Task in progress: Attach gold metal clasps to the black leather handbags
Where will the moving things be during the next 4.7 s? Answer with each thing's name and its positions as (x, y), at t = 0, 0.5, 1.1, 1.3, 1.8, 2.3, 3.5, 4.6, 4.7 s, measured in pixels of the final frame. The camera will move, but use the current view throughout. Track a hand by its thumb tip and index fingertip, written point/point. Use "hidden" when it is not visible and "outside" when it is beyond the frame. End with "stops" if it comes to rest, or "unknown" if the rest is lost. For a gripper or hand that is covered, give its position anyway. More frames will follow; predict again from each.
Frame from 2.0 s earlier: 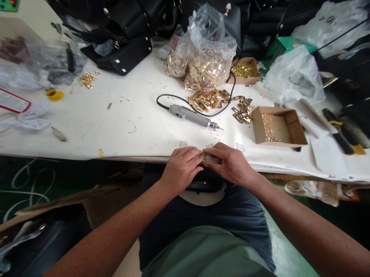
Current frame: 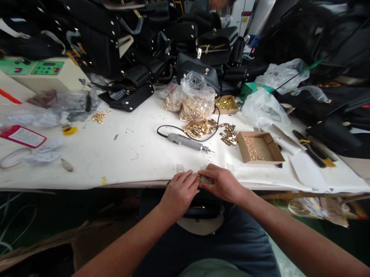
grey corded electric screwdriver: (188, 142) (188, 142) (188, 142) (184, 142) (208, 123) (227, 133) (210, 152) stops
left hand: (198, 190)/(200, 182) (198, 190)/(201, 182) (196, 191)/(201, 183) (196, 191)/(201, 183) (197, 191)/(201, 182) (201, 193)/(202, 182) (206, 192)/(203, 182) (201, 188)/(203, 182) (201, 188)/(203, 182)
right hand: (200, 184)/(196, 176) (200, 184)/(196, 176) (195, 151)/(197, 143) (188, 150)/(191, 143) (211, 128)/(210, 131) (217, 130)/(220, 139) (204, 145)/(209, 154) (202, 146)/(206, 156) (203, 146)/(207, 157)

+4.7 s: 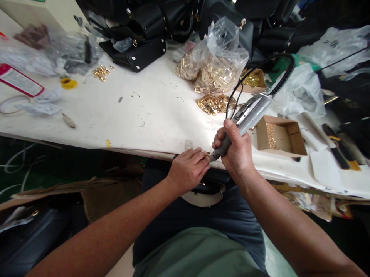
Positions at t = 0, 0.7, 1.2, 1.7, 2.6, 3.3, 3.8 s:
grey corded electric screwdriver: (243, 125) (243, 124) (244, 123) (243, 124) (242, 118) (234, 123) (230, 122)
right hand: (226, 119)/(225, 134) (226, 120)/(225, 136) (227, 119)/(227, 133) (227, 120)/(226, 134) (217, 120)/(217, 137) (207, 128)/(211, 141) (203, 133)/(210, 144)

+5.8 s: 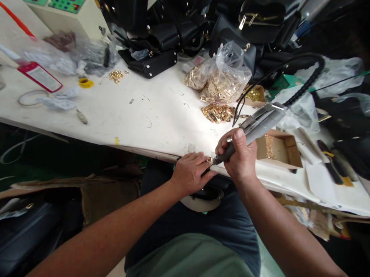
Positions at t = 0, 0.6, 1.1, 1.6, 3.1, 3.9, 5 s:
grey corded electric screwdriver: (251, 131) (249, 132) (251, 131) (241, 136) (228, 142) (222, 140) (233, 146)
black leather handbag: (203, 192) (204, 192) (204, 191) (203, 191) (202, 193) (204, 196) (216, 214)
gold metal clasp: (209, 161) (209, 161) (210, 161) (208, 165) hidden (207, 163) (214, 213)
left hand: (217, 174)/(213, 165) (213, 170)/(212, 165) (213, 171)/(213, 163) (212, 172)/(213, 154) (213, 171)/(208, 162) (209, 171)/(211, 153) (215, 207)/(208, 215)
right hand: (236, 129)/(229, 144) (234, 130)/(228, 145) (235, 131)/(228, 146) (224, 137)/(220, 151) (202, 153)/(209, 158) (222, 144)/(224, 136) (225, 206)/(231, 196)

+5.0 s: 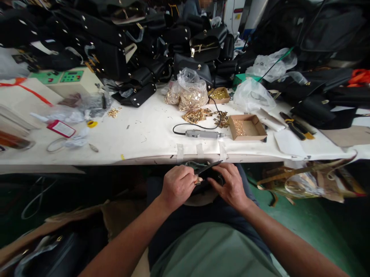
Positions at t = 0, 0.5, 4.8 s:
black leather handbag: (202, 183) (210, 203) hidden
black leather handbag: (140, 76) (140, 76) (131, 82)
gold metal clasp: (198, 181) (205, 198) hidden
left hand: (198, 177)/(194, 184) (200, 199)/(207, 203) (131, 96)/(129, 98)
right hand: (210, 179)/(212, 169) (228, 181)/(228, 179) unknown

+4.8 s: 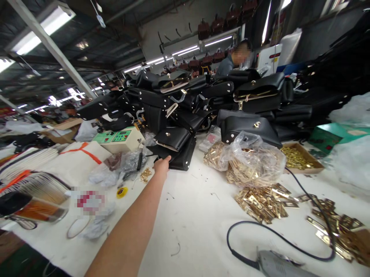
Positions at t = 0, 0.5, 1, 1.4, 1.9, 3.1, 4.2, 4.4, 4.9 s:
black leather handbag: (172, 141) (165, 148) (130, 220) hidden hidden hidden hidden hidden hidden
left hand: (169, 155)/(168, 156) (154, 157)/(154, 157) (6, 261)/(74, 203) unknown

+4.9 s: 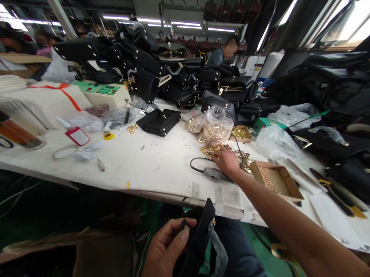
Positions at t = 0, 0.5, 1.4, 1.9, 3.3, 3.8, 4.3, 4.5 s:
black leather handbag: (199, 242) (192, 257) outside outside outside outside outside outside
gold metal clasp: hidden (207, 163) (197, 231) (194, 231) (192, 234) (193, 241) (198, 243) (195, 248)
left hand: (188, 229)/(192, 226) (184, 224)/(189, 222) (193, 236)/(197, 234) (202, 243)/(200, 233) (202, 245)/(196, 237) (204, 252)/(195, 247) (204, 257)/(199, 248) (202, 251)/(198, 245)
right hand: (214, 155)/(215, 158) (206, 161)/(206, 163) (203, 235)/(194, 207) (199, 233)/(190, 208) (193, 232)/(191, 225) (195, 249)/(193, 247) (199, 257)/(196, 242) (198, 249)/(197, 245)

